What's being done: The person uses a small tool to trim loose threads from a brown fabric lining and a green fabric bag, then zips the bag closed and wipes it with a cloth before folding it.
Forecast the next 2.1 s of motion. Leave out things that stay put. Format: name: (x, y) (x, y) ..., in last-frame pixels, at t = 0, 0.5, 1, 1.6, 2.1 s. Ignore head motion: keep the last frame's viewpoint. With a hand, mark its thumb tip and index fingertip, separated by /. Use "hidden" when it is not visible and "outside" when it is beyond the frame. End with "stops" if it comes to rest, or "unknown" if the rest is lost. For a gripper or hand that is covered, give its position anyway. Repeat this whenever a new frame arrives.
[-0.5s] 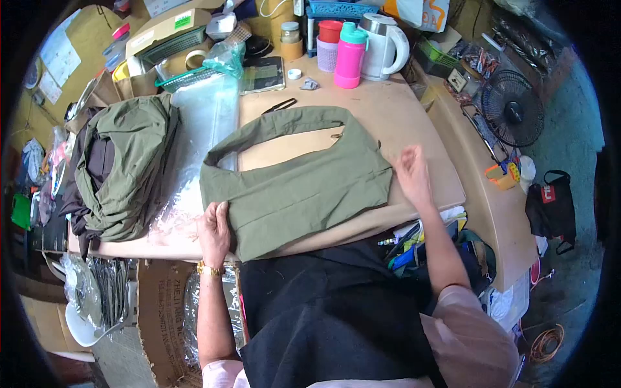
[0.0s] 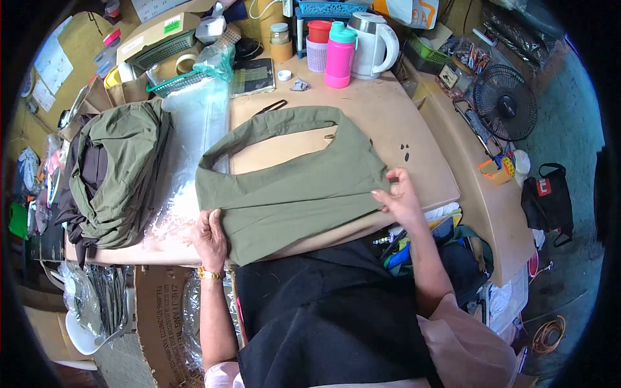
green fabric shoulder bag: (295, 199) (297, 198) (292, 191) (300, 208) (304, 210)
left hand: (217, 208)/(220, 214) (241, 238)/(228, 224) (235, 253)/(237, 242) (276, 235)/(258, 207) (208, 184)/(208, 182)
right hand: (372, 190)/(387, 173) (370, 185)/(365, 160) (383, 196)/(380, 189) (336, 212)/(339, 178) (368, 150)/(367, 143)

